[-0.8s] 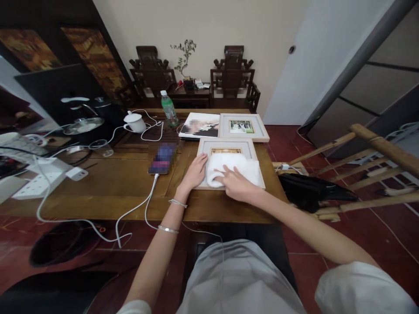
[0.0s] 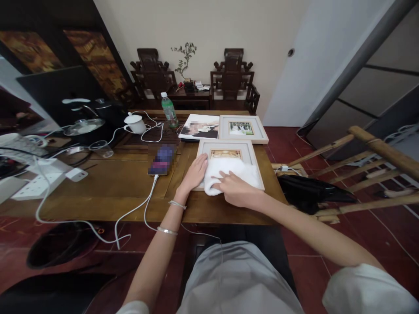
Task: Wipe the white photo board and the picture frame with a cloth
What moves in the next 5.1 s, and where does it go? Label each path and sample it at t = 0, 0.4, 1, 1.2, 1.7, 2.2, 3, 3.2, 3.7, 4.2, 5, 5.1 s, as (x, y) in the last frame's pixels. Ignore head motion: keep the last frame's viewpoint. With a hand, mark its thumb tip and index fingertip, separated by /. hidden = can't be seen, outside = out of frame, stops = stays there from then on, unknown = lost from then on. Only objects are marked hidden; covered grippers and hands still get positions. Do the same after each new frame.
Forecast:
white cloth: (230, 174) (224, 152) (253, 143) (262, 147) (267, 164) (268, 163) (233, 175) (267, 177) (256, 146) (256, 165) (241, 143) (241, 150)
left hand: (206, 161)/(209, 156) (206, 164)/(206, 152) (200, 171)/(212, 161) (199, 171)/(212, 162) (202, 167)/(210, 160) stops
right hand: (226, 189)/(211, 188) (209, 163)/(206, 162) (243, 150)/(236, 151) (255, 158)/(247, 158) (262, 177)/(250, 174) (260, 176)/(251, 175) (220, 188)/(214, 186) (255, 191)/(245, 189) (251, 156)/(241, 152) (247, 177)/(240, 176) (237, 157)/(228, 154) (238, 163)/(228, 161)

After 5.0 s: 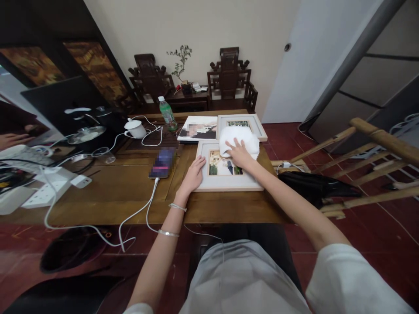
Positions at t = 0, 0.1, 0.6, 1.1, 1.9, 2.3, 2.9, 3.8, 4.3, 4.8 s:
white cloth: (239, 142) (239, 149) (235, 167) (231, 151) (222, 147) (221, 174) (264, 175) (217, 141) (257, 140) (270, 169)
left hand: (201, 168)/(209, 160) (201, 168)/(209, 160) (201, 168)/(209, 160) (201, 168)/(209, 160) (204, 162)/(204, 152) (197, 158)/(203, 152) (205, 166)/(209, 159) (202, 168)/(210, 162) (199, 169)/(211, 163) (202, 167)/(209, 161)
right hand: (236, 156)/(227, 153) (237, 162)/(227, 160) (232, 181)/(219, 179) (228, 164)/(218, 163) (210, 159)/(207, 157) (206, 190)/(203, 187) (250, 189)/(244, 187) (208, 149)/(204, 149) (250, 148)/(243, 146) (268, 181)/(256, 184)

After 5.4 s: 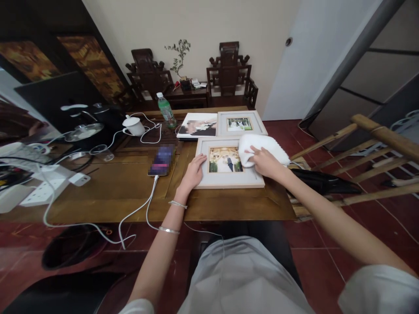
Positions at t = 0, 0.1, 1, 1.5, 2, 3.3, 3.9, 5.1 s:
white cloth: (263, 151) (265, 160) (245, 141) (244, 175) (240, 141) (233, 169) (223, 144) (273, 168)
right hand: (259, 163)/(249, 164) (264, 174)/(253, 175) (239, 154)/(234, 151) (240, 188)/(229, 187) (235, 155)/(226, 151) (229, 181)/(214, 182) (212, 155)/(207, 153) (266, 181)/(254, 182)

